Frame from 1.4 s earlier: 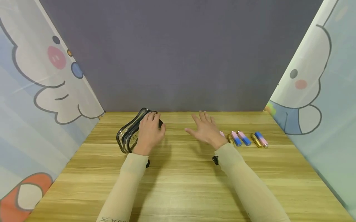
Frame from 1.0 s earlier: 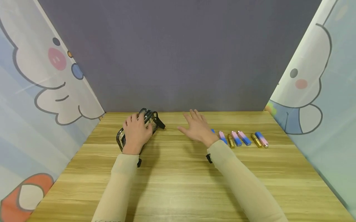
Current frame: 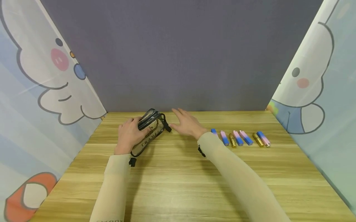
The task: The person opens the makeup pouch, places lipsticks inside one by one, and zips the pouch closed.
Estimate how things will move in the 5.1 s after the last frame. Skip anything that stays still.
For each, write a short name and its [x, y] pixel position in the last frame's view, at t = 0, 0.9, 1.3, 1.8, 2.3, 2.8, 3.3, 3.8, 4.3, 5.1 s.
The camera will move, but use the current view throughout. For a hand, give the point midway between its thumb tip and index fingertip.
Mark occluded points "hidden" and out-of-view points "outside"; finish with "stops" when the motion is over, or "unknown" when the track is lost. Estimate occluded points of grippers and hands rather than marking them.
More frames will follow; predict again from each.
clear makeup pouch with black trim: [145, 132] [153, 132] [156, 133] [162, 133] [170, 131] stops
left hand: [142, 124] [150, 126] [154, 127] [162, 125] [169, 124] [167, 124] [164, 123] [167, 126] [176, 130] [177, 130]
right hand: [169, 116] [165, 118] [165, 119] [173, 120] [182, 120] [186, 123] [188, 126] [191, 128] [190, 127] [196, 129]

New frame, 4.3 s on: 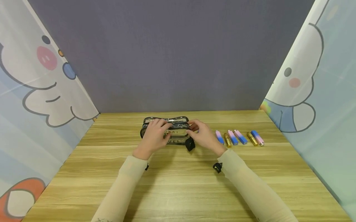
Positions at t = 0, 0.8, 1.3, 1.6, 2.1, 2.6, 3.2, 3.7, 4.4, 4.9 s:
right hand: [186, 128] [191, 129] [190, 131] [190, 131] [192, 132] [191, 131] [191, 132] [190, 130] stops

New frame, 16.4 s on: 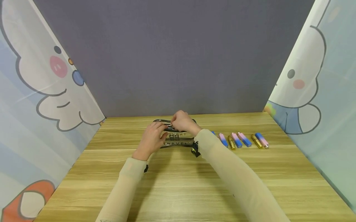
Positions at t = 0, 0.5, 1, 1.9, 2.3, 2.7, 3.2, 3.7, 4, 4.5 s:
right hand: [172, 126] [176, 124] [183, 132] stops

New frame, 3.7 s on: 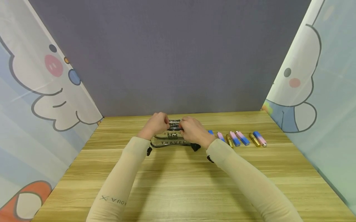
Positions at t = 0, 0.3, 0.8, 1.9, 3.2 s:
left hand: [167, 127] [165, 128] [162, 128] [153, 126] [150, 126]

